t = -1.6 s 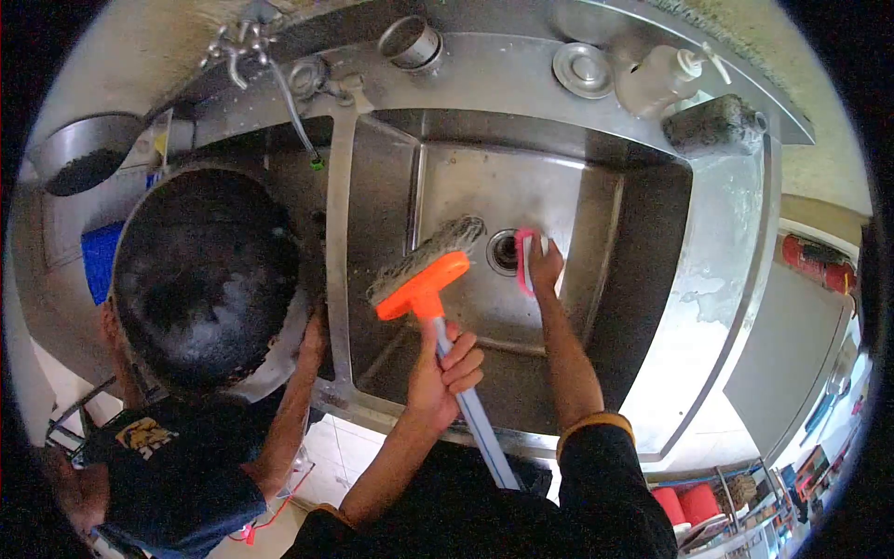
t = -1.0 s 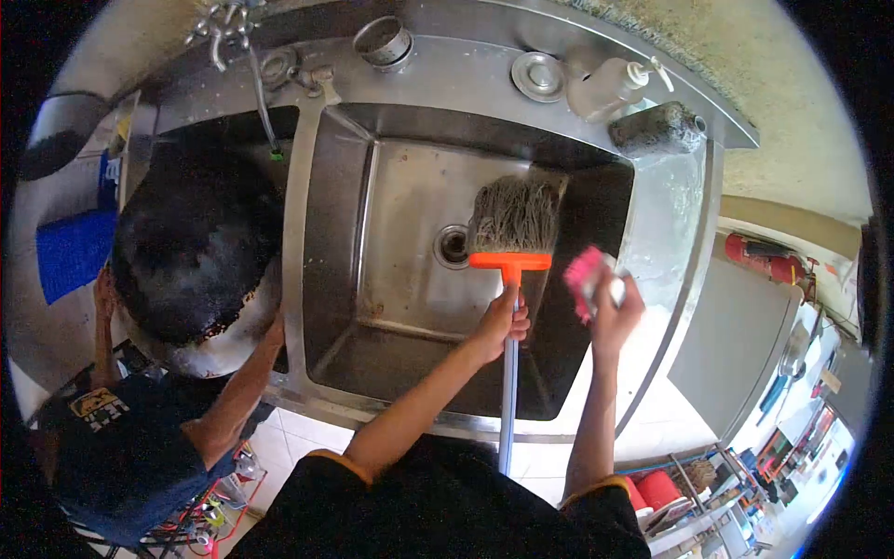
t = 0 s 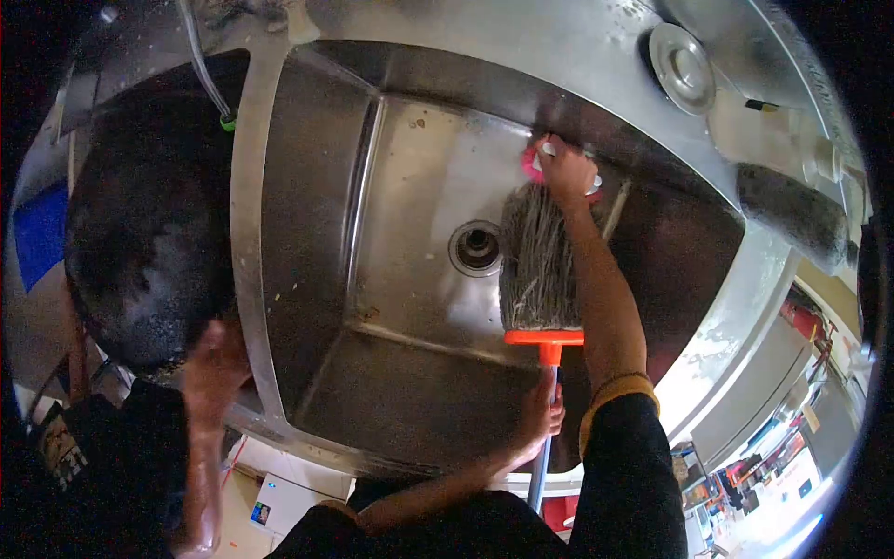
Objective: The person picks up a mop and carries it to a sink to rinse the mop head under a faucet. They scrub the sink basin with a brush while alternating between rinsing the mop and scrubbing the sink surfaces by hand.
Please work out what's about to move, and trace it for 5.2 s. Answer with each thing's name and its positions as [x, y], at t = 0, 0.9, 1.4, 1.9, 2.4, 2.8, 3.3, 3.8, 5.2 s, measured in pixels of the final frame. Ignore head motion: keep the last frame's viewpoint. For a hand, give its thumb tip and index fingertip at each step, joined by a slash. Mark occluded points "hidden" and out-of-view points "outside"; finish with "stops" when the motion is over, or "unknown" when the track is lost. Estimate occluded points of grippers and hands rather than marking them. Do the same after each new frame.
string mop with orange head clamp: [549, 342] [532, 349] [511, 375] [548, 378] [511, 361] [510, 364] [494, 347] [492, 369] [621, 398]
pink and white scrub brush: [559, 168] [530, 192] [566, 184] [685, 412] [526, 269] [551, 210] [531, 278] [548, 235] [731, 392]
left hand: [547, 373]/[555, 401] [537, 390]/[550, 415] [519, 425]/[535, 448] [530, 421]/[537, 463] [504, 384]/[517, 414] [506, 405]/[520, 438] [494, 387]/[509, 416] [487, 409]/[506, 441] [589, 492]/[580, 480]
right hand: [539, 144]/[552, 142] [502, 175]/[513, 167] [556, 160]/[567, 158] [725, 384]/[705, 392] [501, 259]/[510, 251] [533, 188]/[545, 184] [533, 256]/[546, 254] [545, 211]/[555, 213] [765, 367]/[748, 382]

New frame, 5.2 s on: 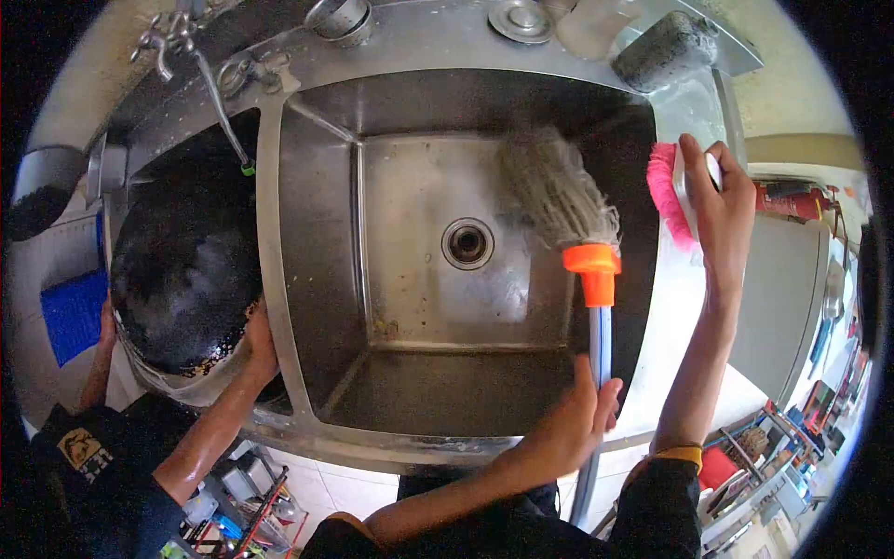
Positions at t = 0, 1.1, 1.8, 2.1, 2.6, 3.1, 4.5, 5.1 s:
string mop with orange head clamp: [595, 268] [525, 315] [507, 316] [508, 322] [500, 344] [564, 325] [516, 303] [538, 325]
pink and white scrub brush: [679, 193] [547, 207] [514, 260] [520, 235] [544, 165] [603, 205] [550, 208] [583, 209]
left hand: [614, 385]/[601, 379] [549, 387]/[548, 404] [527, 381]/[542, 392] [533, 393]/[547, 409] [536, 426]/[548, 442] [597, 435]/[601, 455] [552, 398]/[559, 416] [551, 469]/[558, 450]
right hand: [682, 144]/[691, 178] [531, 183]/[539, 181] [499, 240]/[510, 235] [506, 216]/[519, 214] [528, 146]/[538, 148] [602, 158]/[609, 167] [536, 180]/[544, 180] [606, 173]/[605, 184]

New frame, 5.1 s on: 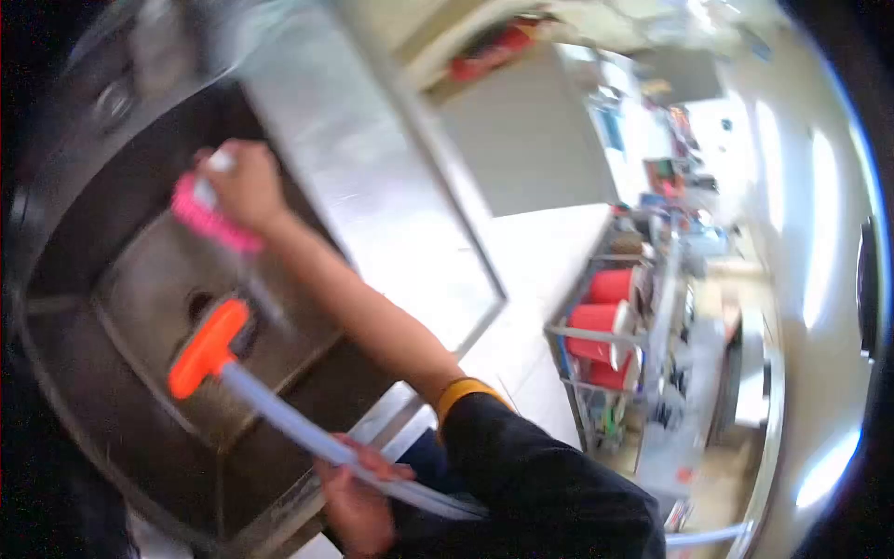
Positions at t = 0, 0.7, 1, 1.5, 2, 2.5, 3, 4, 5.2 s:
string mop with orange head clamp: [210, 348] [188, 270] [236, 313] [199, 217] [265, 345] [242, 347] [235, 323] [227, 324] [220, 313]
pink and white scrub brush: [214, 210] [373, 253] [386, 311] [436, 280] [255, 291] [243, 270] [234, 215] [234, 229] [222, 190]
left hand: [348, 461]/[348, 437] [347, 438]/[319, 409] [293, 361]/[297, 368] [295, 341]/[313, 322] [337, 374]/[348, 381] [334, 398]/[365, 397] [344, 388]/[372, 396] [336, 396]/[364, 416] [353, 401]/[382, 412]
right hand: [209, 164]/[222, 171] [387, 177]/[388, 213] [393, 245]/[392, 265] [457, 217]/[464, 235] [234, 277]/[245, 261] [222, 256]/[230, 250] [211, 202]/[221, 198] [210, 221]/[220, 216] [201, 176]/[211, 175]

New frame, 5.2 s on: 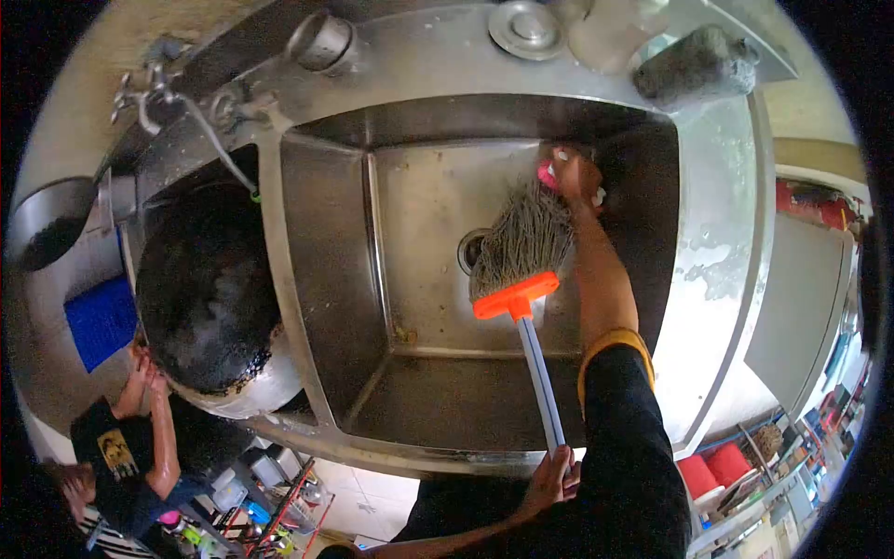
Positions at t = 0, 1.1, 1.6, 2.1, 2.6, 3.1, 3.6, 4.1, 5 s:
string mop with orange head clamp: [517, 298] [503, 291] [654, 235] [681, 226] [545, 226] [511, 273] [510, 327] [534, 342] [538, 277]
pink and white scrub brush: [568, 179] [589, 406] [693, 465] [734, 459] [714, 428] [620, 348] [506, 282] [516, 179] [566, 178]
swivel faucet spout with green tip: [218, 144] [218, 144] [218, 144] [218, 144] [218, 144] [218, 144] [218, 144] [218, 144] [192, 156]
left hand: [563, 446]/[571, 466] [530, 403]/[536, 421] [685, 480]/[685, 487] [728, 478]/[723, 489] [623, 443]/[628, 462] [526, 329]/[537, 344] [525, 369]/[541, 382] [550, 419]/[569, 435] [232, 222]/[219, 216]
right hand: [556, 152]/[563, 155] [665, 473]/[651, 459] [733, 531]/[720, 523] [764, 517]/[747, 525] [743, 512]/[732, 519] [618, 402]/[624, 401] [470, 278]/[477, 271] [479, 179]/[485, 166] [174, 92]/[149, 85]

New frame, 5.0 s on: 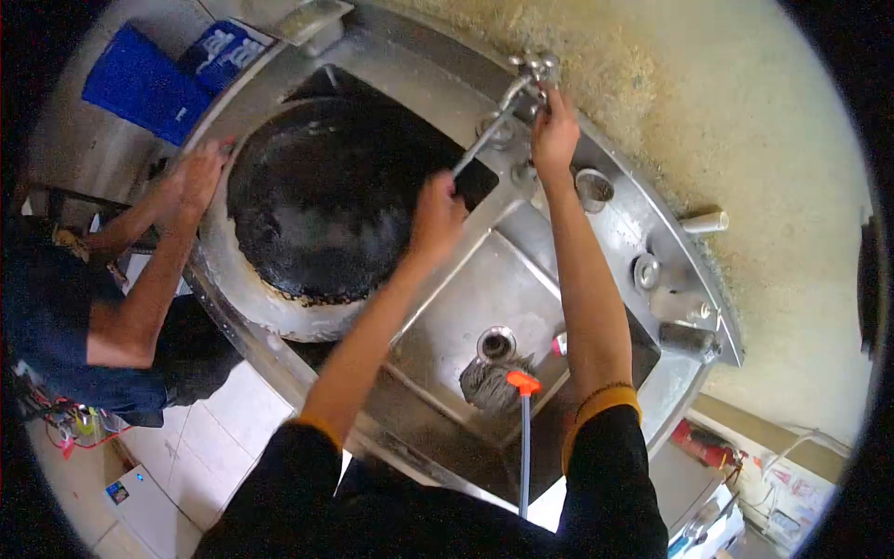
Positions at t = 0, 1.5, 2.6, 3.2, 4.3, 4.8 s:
string mop with orange head clamp: [524, 383] [524, 383] [527, 432] [531, 441] [654, 413] [633, 377]
pink and white scrub brush: [560, 344] [560, 344] [560, 344] [560, 344] [577, 345] [465, 385]
swivel faucet spout with green tip: [482, 140] [533, 182] [532, 186] [538, 203] stops
left hand: [463, 209]/[454, 192] [534, 225]/[533, 223] [529, 232]/[524, 238] [510, 416]/[545, 447] [576, 348]/[583, 337] [475, 377]/[476, 368]
right hand: [538, 111]/[543, 88] [533, 235]/[521, 230] [532, 480]/[521, 480] [549, 512]/[537, 498] [647, 479]/[632, 465] [635, 442]/[619, 429]

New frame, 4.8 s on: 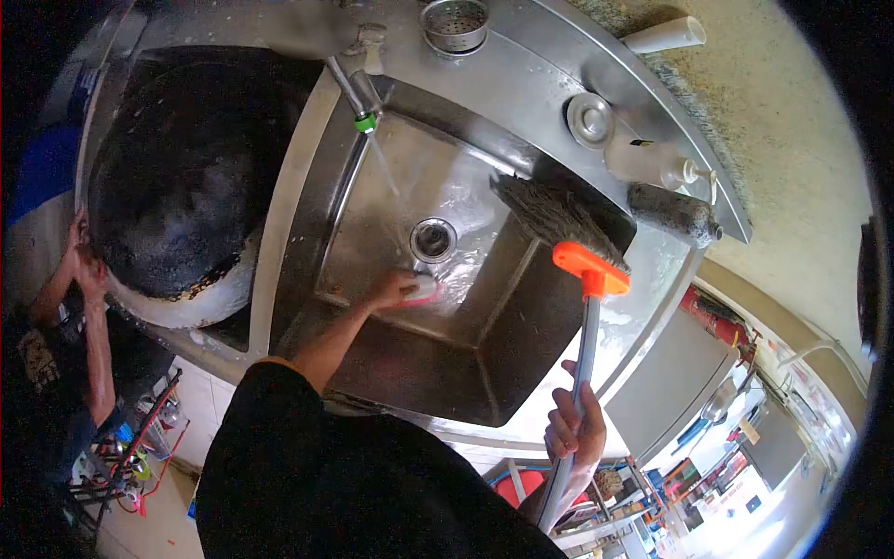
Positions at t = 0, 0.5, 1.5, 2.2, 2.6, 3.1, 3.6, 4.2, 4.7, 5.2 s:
string mop with orange head clamp: [592, 273] [574, 256] [500, 260] [459, 271] [459, 271] [459, 271] [461, 270] [444, 290] [435, 283] [436, 295]
pink and white scrub brush: [416, 289] [455, 166] [400, 267] [501, 313] [507, 317] [508, 334] [496, 289] [475, 217] [450, 259] [518, 185]
left hand: [415, 283]/[417, 271] [450, 171]/[449, 163] [398, 273]/[398, 267] outside outside outside [467, 320]/[480, 331] [451, 359]/[466, 382] [445, 354]/[459, 379] [437, 390]/[457, 414]
right hand: [592, 384]/[569, 363] [584, 371]/[558, 354] [507, 321]/[499, 312] [516, 316]/[523, 309] [508, 308]/[518, 307] [513, 327]/[522, 324] [487, 281]/[509, 278] [463, 217]/[483, 207] [444, 257]/[462, 240] [508, 183]/[530, 178]

